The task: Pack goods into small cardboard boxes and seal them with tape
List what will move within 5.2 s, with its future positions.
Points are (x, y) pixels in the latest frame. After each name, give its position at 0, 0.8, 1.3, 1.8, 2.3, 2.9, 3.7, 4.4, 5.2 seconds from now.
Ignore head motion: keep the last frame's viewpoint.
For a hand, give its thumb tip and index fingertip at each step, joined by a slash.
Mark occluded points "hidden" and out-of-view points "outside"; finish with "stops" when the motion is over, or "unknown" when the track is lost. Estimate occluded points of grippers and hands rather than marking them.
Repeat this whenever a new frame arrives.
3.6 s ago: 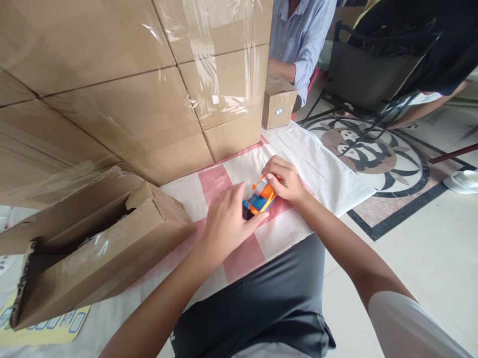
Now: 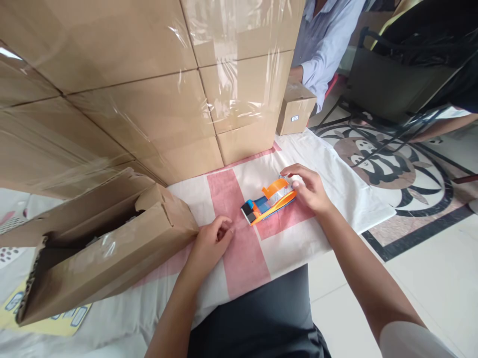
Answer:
orange and blue tape dispenser: (270, 201) (268, 198) (265, 200) (267, 202) (212, 306) (212, 306) (272, 203) (263, 183) (267, 190)
small brown cardboard box: (103, 244) (103, 244) (103, 244) (103, 244) (102, 247) (124, 242) (111, 252) stops
left hand: (233, 228)/(233, 227) (235, 228)/(235, 231) (227, 227)/(229, 236) (168, 276)/(173, 285) (66, 288)/(41, 277) (130, 253)/(108, 230) (258, 222)/(252, 217) (246, 214)/(243, 216) (258, 221)/(261, 229)
right hand: (289, 181)/(280, 176) (279, 193)/(278, 187) (278, 203)/(269, 185) (280, 190)/(271, 173) (98, 197)/(107, 163) (253, 220)/(247, 220) (284, 185)/(285, 201) (276, 166)/(276, 182) (278, 166)/(275, 183)

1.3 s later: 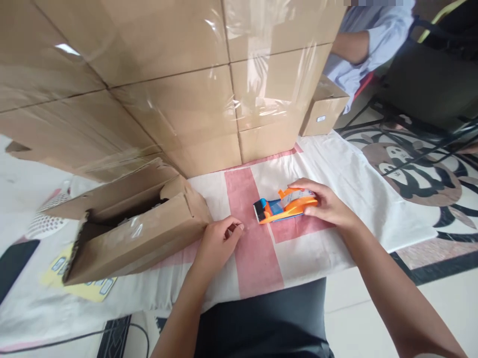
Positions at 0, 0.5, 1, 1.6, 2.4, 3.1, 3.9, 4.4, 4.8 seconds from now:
orange and blue tape dispenser: (286, 205) (285, 206) (248, 312) (248, 312) (298, 209) (287, 186) (289, 195) (283, 178) (280, 176)
small brown cardboard box: (134, 224) (134, 224) (132, 230) (148, 228) (137, 237) stops
strip of clear tape: hidden hidden hidden hidden hidden hidden (271, 217) (258, 223) (232, 253)
left hand: (242, 226)/(243, 236) (184, 267)/(187, 275) (101, 263)/(82, 250) (153, 240)/(135, 216) (275, 226)/(267, 220) (264, 216)/(260, 218) (274, 225)/(276, 234) (259, 229)/(260, 232) (233, 261)/(238, 262)
right hand: (298, 209)/(289, 189) (299, 195)/(291, 176) (135, 185)/(143, 155) (273, 224)/(266, 223) (307, 190)/(306, 208) (300, 170)/(297, 187) (302, 170)/(296, 188) (293, 170)/(292, 176) (236, 266)/(235, 261)

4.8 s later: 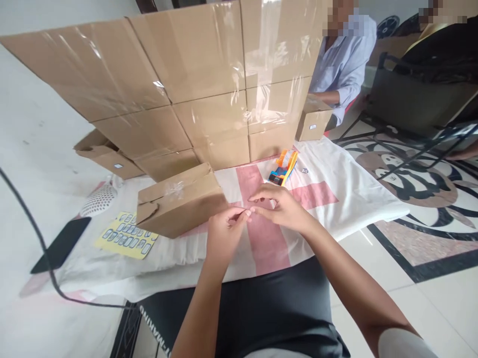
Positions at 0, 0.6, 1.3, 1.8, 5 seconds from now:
small brown cardboard box: (181, 201) (181, 201) (187, 196) (201, 194) (258, 192)
strip of clear tape: (249, 205) (187, 195) (178, 181) hidden hidden
left hand: (249, 211)/(252, 215) (192, 215)/(197, 221) (191, 208)/(189, 193) (193, 213)/(184, 204) unknown
right hand: (252, 209)/(251, 208) (187, 178)/(186, 187) (184, 171)/(184, 151) (227, 216)/(212, 181) unknown

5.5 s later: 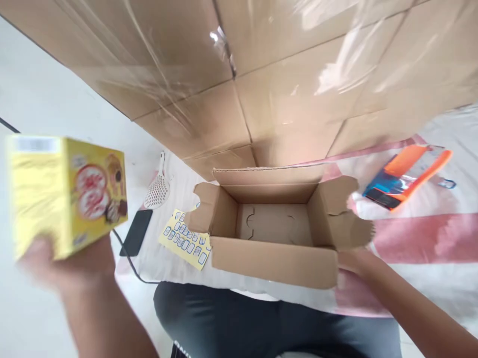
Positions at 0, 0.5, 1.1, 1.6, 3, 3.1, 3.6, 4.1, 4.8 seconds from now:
orange and blue tape dispenser: (405, 177) (405, 177) (405, 177) (405, 177) (414, 177) (410, 181) (414, 181) (416, 187) (429, 186)
small brown cardboard box: hidden hidden (258, 251) (264, 237) (272, 218) stops
yellow snack carton: hidden (282, 231) (265, 250) hidden hidden hidden hidden hidden hidden

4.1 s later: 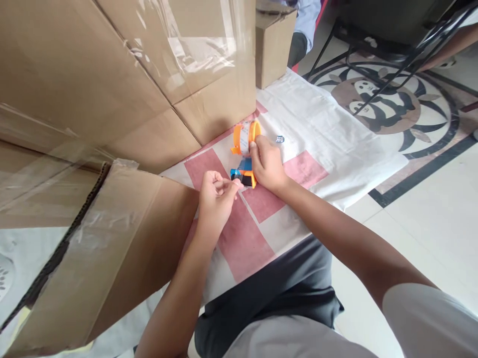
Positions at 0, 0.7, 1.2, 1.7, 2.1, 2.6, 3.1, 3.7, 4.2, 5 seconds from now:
orange and blue tape dispenser: (246, 153) (251, 150) (262, 145) (279, 127) (252, 132) stops
small brown cardboard box: (101, 254) (101, 254) (101, 254) (101, 254) (101, 254) (101, 254) (101, 254) (101, 254) (114, 243) (124, 242)
strip of clear tape: hidden hidden (254, 180) (260, 175) (244, 177) (243, 173) (154, 221) (26, 282) (45, 252) (71, 260)
left hand: (239, 180)/(220, 184) (245, 184)/(226, 188) (251, 186)/(235, 191) (255, 184)/(241, 189) (243, 184)/(226, 192) (242, 186)/(227, 193) (191, 237)/(176, 254) (76, 342)/outside (111, 281)/(79, 264) (113, 292)/(113, 269)
right hand: (252, 140)/(257, 154) (263, 129)/(265, 148) (277, 115)/(276, 141) (304, 111)/(282, 131) (271, 123)/(275, 129) (244, 166)/(254, 174) (120, 212)/(166, 220) (14, 248)/(54, 254) (19, 238)/(52, 239) (81, 243)/(94, 242)

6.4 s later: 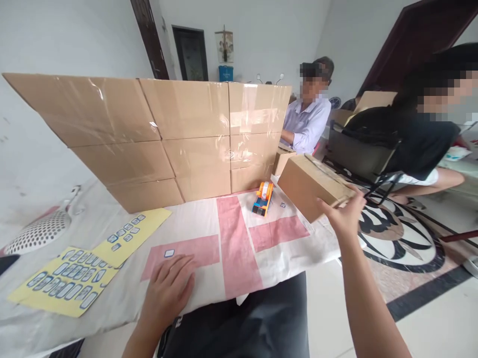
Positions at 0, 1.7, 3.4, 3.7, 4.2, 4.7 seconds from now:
left hand: (186, 273)/(196, 264) (135, 256)/(132, 253) (149, 256)/(149, 241) (142, 252)/(143, 242) (120, 245)/(132, 243) (107, 248)/(120, 244)

